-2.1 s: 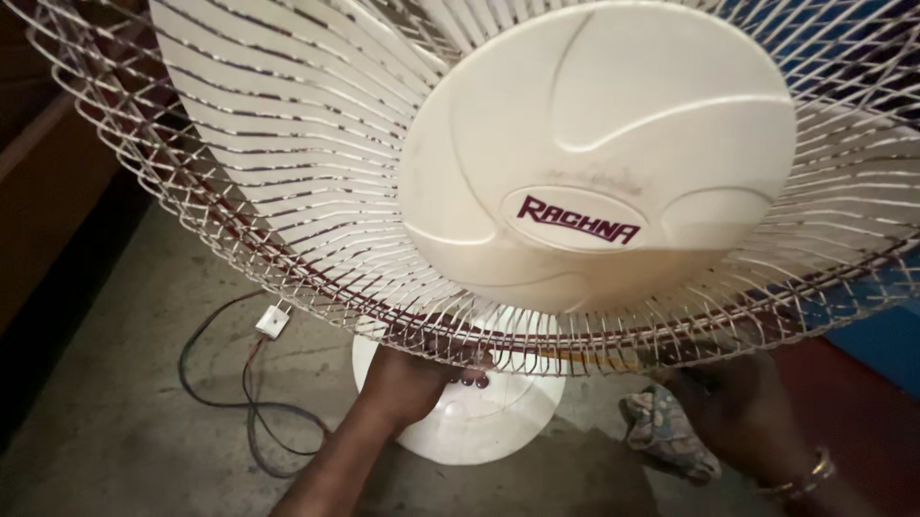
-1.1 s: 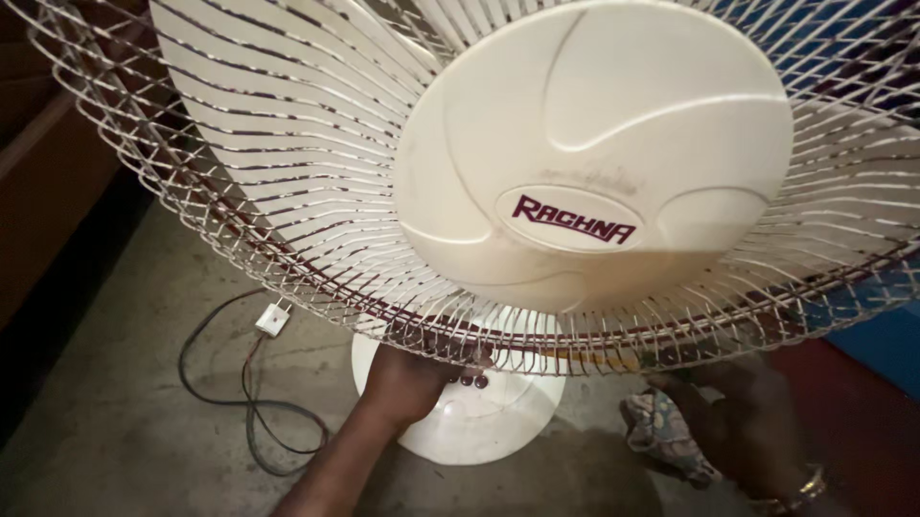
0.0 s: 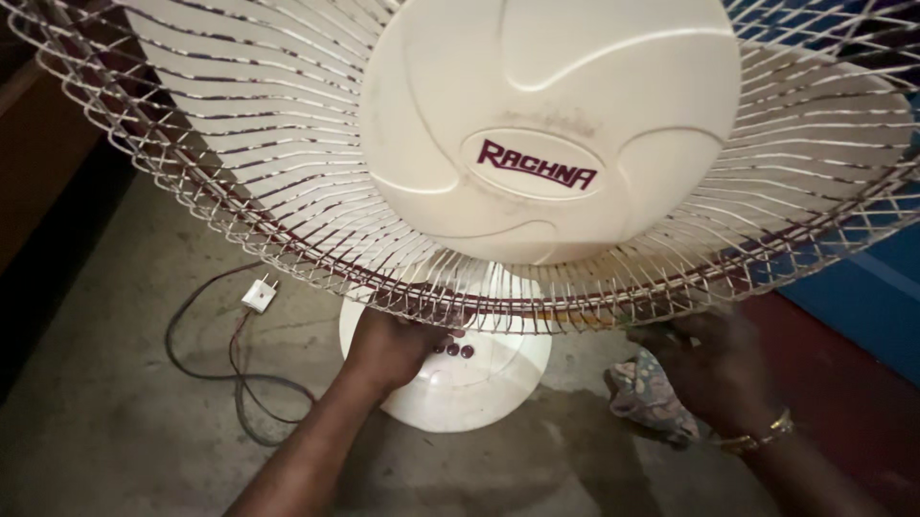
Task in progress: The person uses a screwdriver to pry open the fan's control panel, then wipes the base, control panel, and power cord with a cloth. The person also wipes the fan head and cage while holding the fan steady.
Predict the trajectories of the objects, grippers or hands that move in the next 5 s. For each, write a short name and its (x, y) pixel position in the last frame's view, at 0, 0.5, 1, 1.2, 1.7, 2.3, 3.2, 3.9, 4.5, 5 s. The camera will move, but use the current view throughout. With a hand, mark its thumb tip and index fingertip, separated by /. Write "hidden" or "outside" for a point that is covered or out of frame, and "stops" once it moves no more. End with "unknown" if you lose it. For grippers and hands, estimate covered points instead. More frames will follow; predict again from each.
yellow screwdriver with green handle: (592, 323) (648, 349) (630, 434) (645, 471) outside outside outside stops
patterned cloth: (650, 398) (650, 398) (650, 398) (650, 398) (650, 398) (650, 398) (600, 348) (504, 405) (395, 469) (421, 451)
left hand: (452, 319)/(452, 306) (459, 321)/(460, 310) (449, 322)/(453, 311) (438, 323)/(446, 325) (412, 332)/(420, 336) (305, 387)/(314, 367) (317, 351)/(323, 341) (361, 349)/(364, 338) (396, 397)/(381, 386) (396, 452)/(359, 434)
right hand: (635, 338)/(642, 327) (630, 343)/(639, 332) (615, 366)/(605, 373) (634, 380)/(622, 382) (579, 505)/(566, 501) (586, 507)/(575, 495) (588, 339)/(590, 333) (478, 323)/(479, 317) (423, 407)/(438, 387) (435, 429)/(454, 424)

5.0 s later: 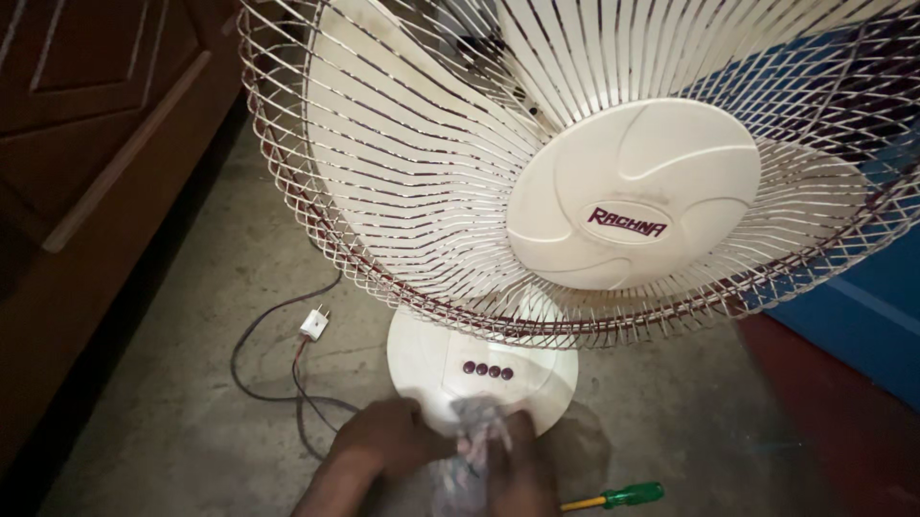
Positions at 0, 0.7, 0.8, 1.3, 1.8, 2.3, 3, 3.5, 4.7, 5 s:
patterned cloth: (471, 452) (539, 420) (509, 408) (496, 395) (515, 412) (466, 387) (460, 364) (501, 361) (381, 335) hidden
left hand: (455, 448)/(419, 435) (441, 389)/(447, 389) (438, 382)/(441, 383) (443, 382)/(437, 382) (443, 382)/(436, 382) (442, 379)/(436, 379) (420, 355)/(411, 355) (397, 341)/(392, 344) (453, 327)/(450, 308) (451, 290)/(444, 281)
right hand: (484, 433)/(500, 429) (568, 394)/(570, 395) (516, 389)/(528, 378) (484, 428)/(497, 390) (525, 391)/(543, 386) (466, 421)/(474, 375) (442, 401)/(461, 346) (421, 370)/(406, 359) (540, 344)/(554, 320) (543, 343)/(547, 322)

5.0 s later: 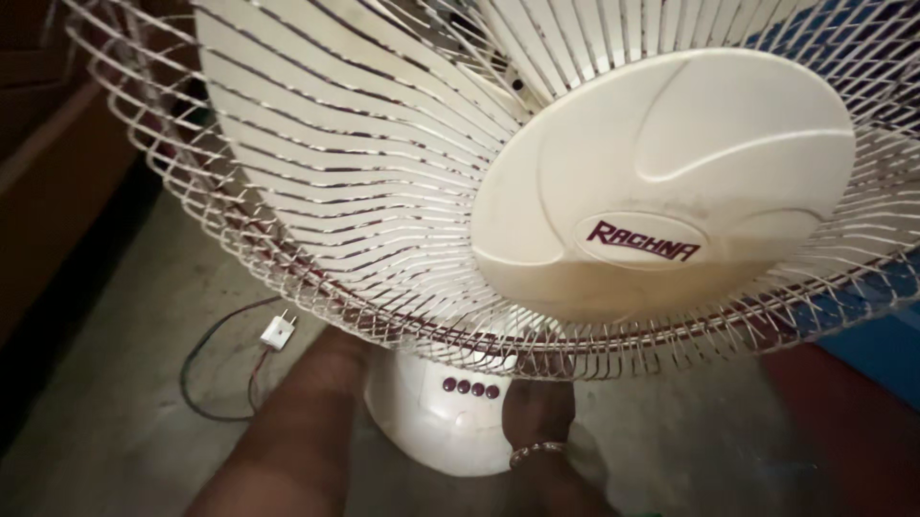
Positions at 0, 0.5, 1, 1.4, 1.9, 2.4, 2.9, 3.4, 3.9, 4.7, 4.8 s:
patterned cloth: hidden hidden hidden (511, 375) (502, 380) (497, 394) (492, 407) (487, 421) (522, 411) (608, 447) (602, 454)
left hand: (425, 295)/(418, 284) (443, 305)/(437, 290) (523, 335)/(513, 335) (513, 373)/(514, 334) (471, 375)/(479, 371) (426, 337)/(416, 326) (425, 343)/(414, 322) (421, 350)/(417, 340) (431, 348)/(408, 318) (498, 403)/(392, 347) (498, 403)/(393, 347)
right hand: (527, 358)/(532, 333) (523, 360)/(532, 328) (518, 365)/(528, 334) (518, 366)/(537, 336) (513, 396)/(524, 358) (551, 272)/(555, 264) (528, 293)/(532, 276) (477, 458)/(483, 436) (535, 430)/(544, 412) (619, 452)/(622, 429) (614, 460)/(615, 437)

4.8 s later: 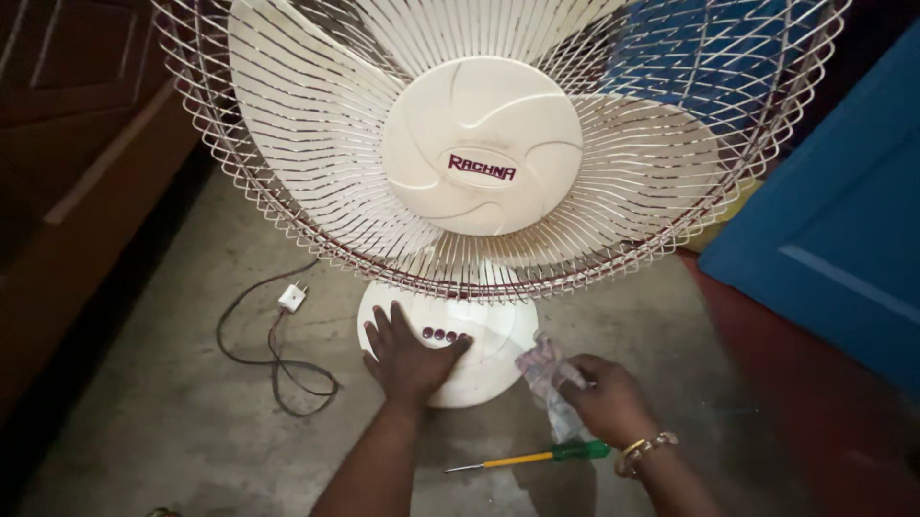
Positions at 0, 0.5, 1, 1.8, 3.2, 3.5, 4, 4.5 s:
left hand: (471, 344)/(390, 303) (457, 356)/(391, 314) (425, 335)/(388, 309) (427, 333)/(391, 306) (430, 336)/(391, 306) (441, 337)/(393, 307) (442, 338)/(392, 308) (430, 335)/(392, 306)

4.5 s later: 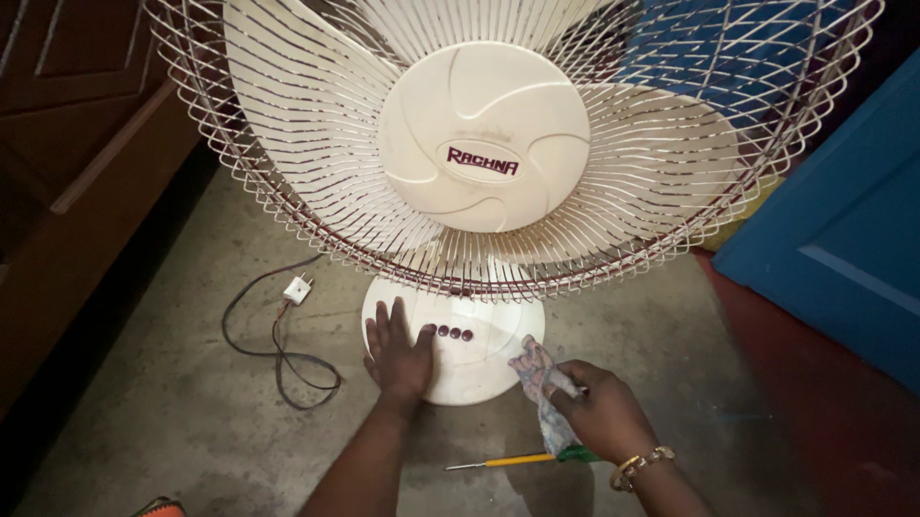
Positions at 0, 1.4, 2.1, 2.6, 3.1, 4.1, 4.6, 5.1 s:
patterned cloth: (543, 386) (543, 384) (542, 389) (544, 388) (547, 385) (545, 392) (550, 387) (569, 368)
left hand: (433, 329)/(394, 299) (446, 331)/(395, 299) (459, 340)/(396, 302) (447, 335)/(397, 303) (436, 331)/(400, 301) (442, 334)/(399, 309) (391, 349)/(393, 337) (331, 328)/(304, 307)
right hand: (549, 392)/(559, 373) (550, 390)/(558, 371) (550, 392)/(558, 371) (550, 394)/(560, 374) (553, 395)/(558, 378) (554, 392)/(558, 377) (560, 389)/(564, 373) (585, 357)/(583, 355)

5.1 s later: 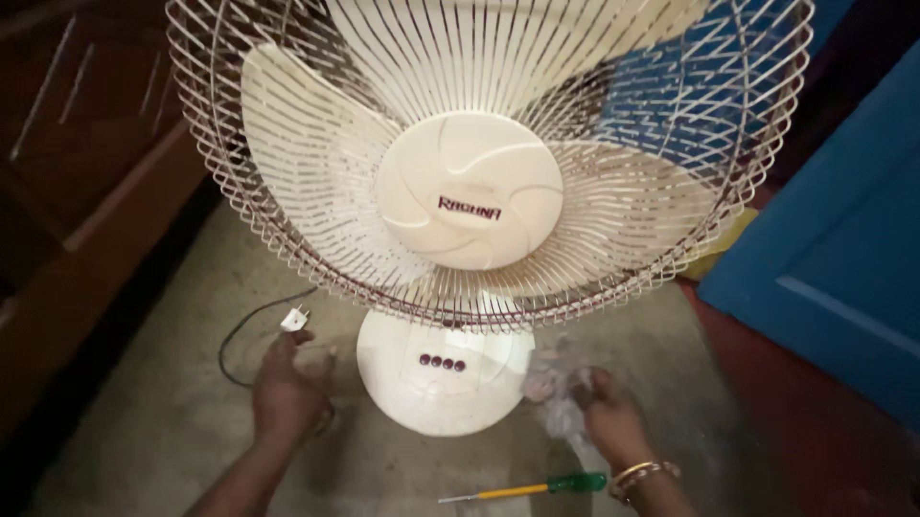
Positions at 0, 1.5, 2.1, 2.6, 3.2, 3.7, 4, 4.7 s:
patterned cloth: (558, 391) (484, 377) (560, 403) (576, 281) (546, 296) (522, 308) (528, 334) (559, 247)
white table fan with red rim: (467, 214) (429, 178) (446, 200) (445, 194) (423, 187) (421, 186) (424, 173) (431, 176)
left hand: (331, 354)/(306, 334) (359, 105)/(402, 135) (286, 170)/(340, 165) (310, 191)/(327, 177) (285, 195)/(316, 152) (215, 145)/(290, 127) outside outside
right hand: (572, 381)/(571, 378) (359, 397)/(491, 305) (485, 486)/(545, 333) (555, 300)/(550, 284) (463, 281)/(485, 247) (469, 322)/(518, 297) (562, 302)/(561, 288) (576, 235)/(600, 236)

